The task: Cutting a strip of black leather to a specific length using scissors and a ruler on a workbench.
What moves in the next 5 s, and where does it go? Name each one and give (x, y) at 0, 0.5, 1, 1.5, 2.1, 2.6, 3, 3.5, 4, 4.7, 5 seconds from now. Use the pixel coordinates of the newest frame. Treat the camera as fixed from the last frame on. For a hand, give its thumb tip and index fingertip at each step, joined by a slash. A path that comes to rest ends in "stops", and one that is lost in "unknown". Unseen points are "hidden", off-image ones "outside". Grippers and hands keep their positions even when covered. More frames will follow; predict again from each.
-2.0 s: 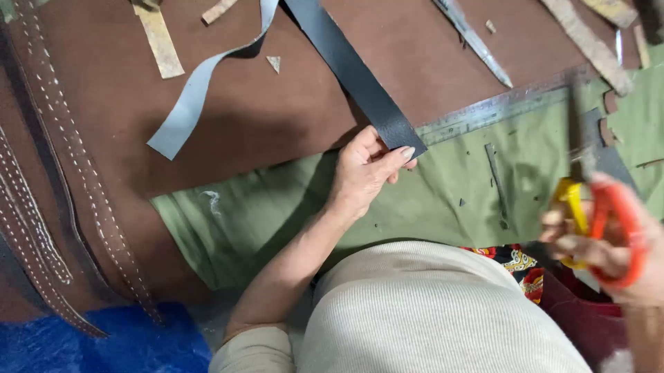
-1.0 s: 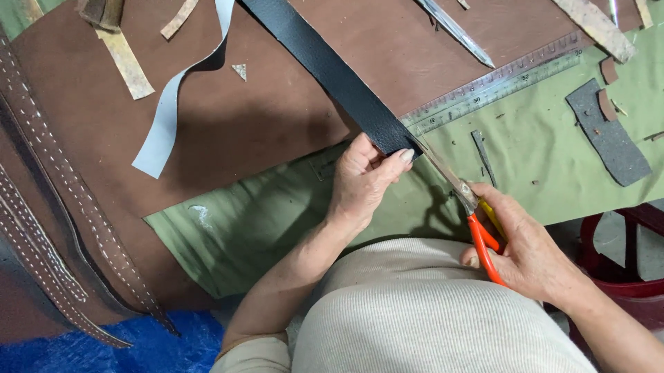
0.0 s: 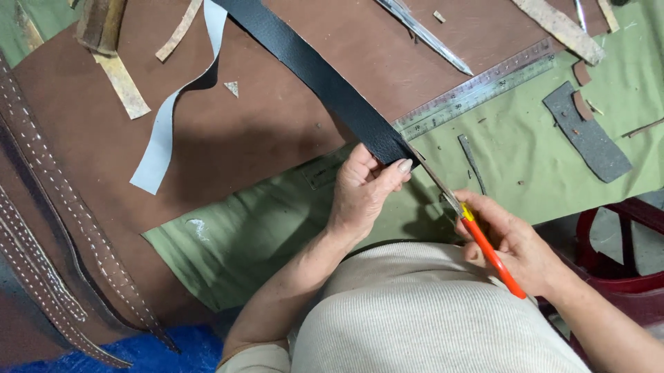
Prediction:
scissors with orange and yellow handles: (461, 209) (455, 205) (450, 204) stops
left hand: (407, 164)/(401, 155) (406, 163)/(401, 156) (400, 162)/(392, 155) (401, 163)/(394, 160) (400, 163)/(396, 156) (396, 157)/(396, 165) (399, 162)/(403, 168) (400, 158)/(399, 162) (405, 163)/(403, 168) (393, 156)/(389, 157) (395, 157)/(388, 157)
right hand: (464, 247)/(450, 198) (448, 250)/(450, 190) (440, 254)/(447, 191) (438, 246)/(444, 190) (441, 245)/(443, 196) (441, 246)/(443, 196) (437, 242)/(440, 199) (435, 244)/(443, 200) (429, 241)/(440, 196) stops

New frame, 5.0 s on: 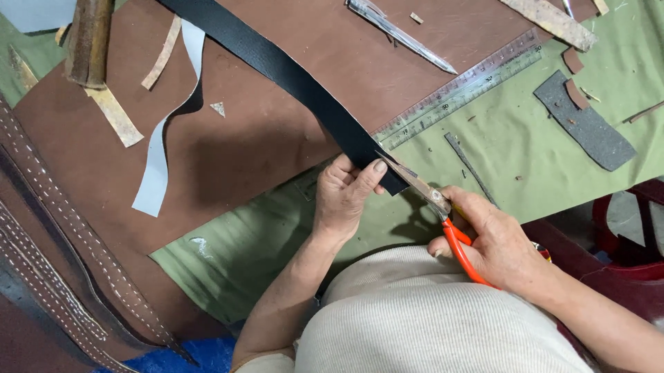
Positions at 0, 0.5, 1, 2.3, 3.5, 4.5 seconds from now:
left hand: (384, 163)/(378, 163) (385, 163)/(379, 163) (390, 168)/(382, 174) (383, 160)/(378, 165) (378, 158)/(376, 161) (392, 167)/(389, 173)

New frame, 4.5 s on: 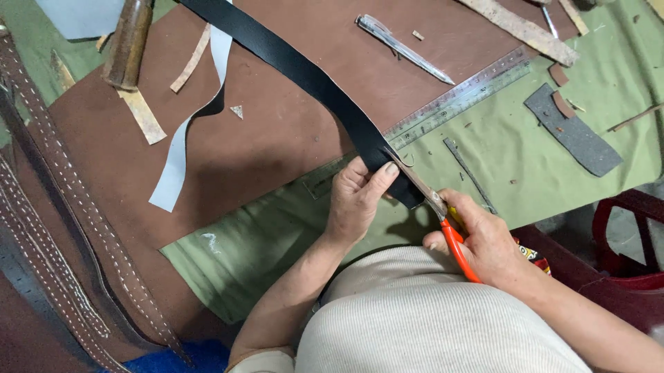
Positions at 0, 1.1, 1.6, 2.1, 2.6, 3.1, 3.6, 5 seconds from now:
black leather strip: (315, 85) (320, 69) (321, 75) (321, 77) (324, 75) (324, 78) (324, 81) (329, 84)
left hand: (395, 166)/(393, 172) (391, 147)/(391, 147) (395, 157)/(393, 158) (393, 157)/(394, 161) stops

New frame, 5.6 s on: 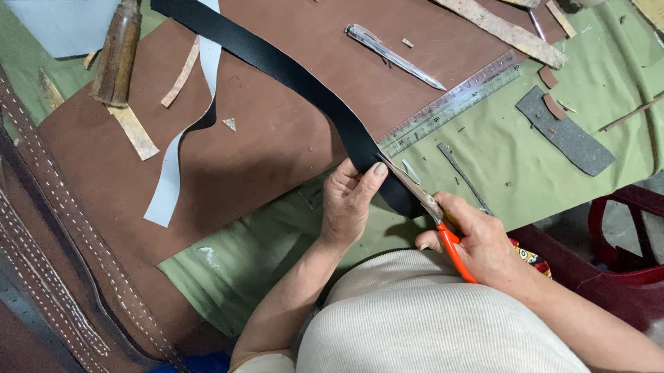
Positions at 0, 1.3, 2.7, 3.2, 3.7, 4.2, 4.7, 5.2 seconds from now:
black leather strip: (324, 97) (326, 99) (332, 109) (334, 114) (341, 112) (343, 115) (345, 119) (338, 123)
left hand: (381, 169)/(384, 165) (381, 166)/(384, 169) (383, 167)/(383, 171) (385, 171)/(385, 173) (374, 157)/(377, 158) (385, 163)/(385, 159) (390, 172)/(388, 167) (375, 157)/(373, 146)

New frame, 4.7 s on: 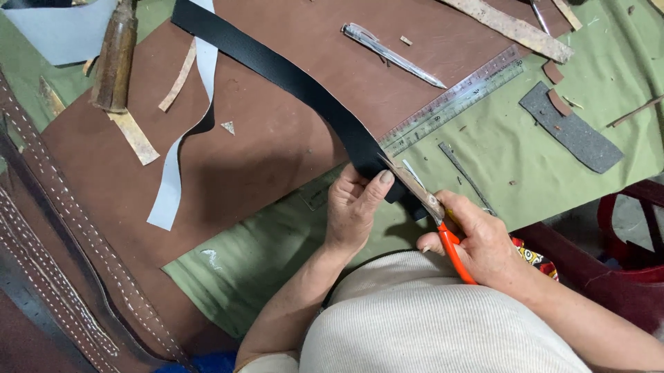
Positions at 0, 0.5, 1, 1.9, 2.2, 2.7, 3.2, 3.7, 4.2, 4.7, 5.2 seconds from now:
black leather strip: (343, 121) (336, 125) (335, 126) (340, 131) (348, 128) (349, 129) (349, 134) (352, 134) (355, 137) (356, 139) (359, 144)
left hand: (390, 174)/(388, 168) (374, 159)/(372, 148) (374, 158)/(371, 148) (380, 163)/(375, 154) (387, 170)/(379, 161) (377, 167)/(375, 166) (381, 164)/(381, 161) (377, 164)/(377, 161) (380, 170)/(381, 167) (380, 170)/(380, 169) (388, 175)/(385, 173)

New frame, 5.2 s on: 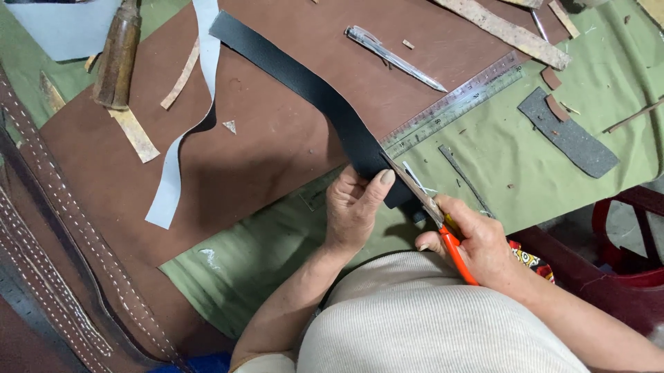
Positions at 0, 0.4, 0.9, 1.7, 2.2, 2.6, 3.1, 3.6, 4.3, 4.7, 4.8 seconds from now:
left hand: (388, 176)/(386, 174) (385, 169)/(384, 167) (382, 172)/(381, 163) (383, 160)/(384, 158) (377, 163)/(377, 166) (380, 168)/(381, 170) (385, 167)/(384, 166) (381, 168)/(380, 168) (377, 165)/(379, 167) (384, 170)/(383, 171) (384, 170)/(384, 171)

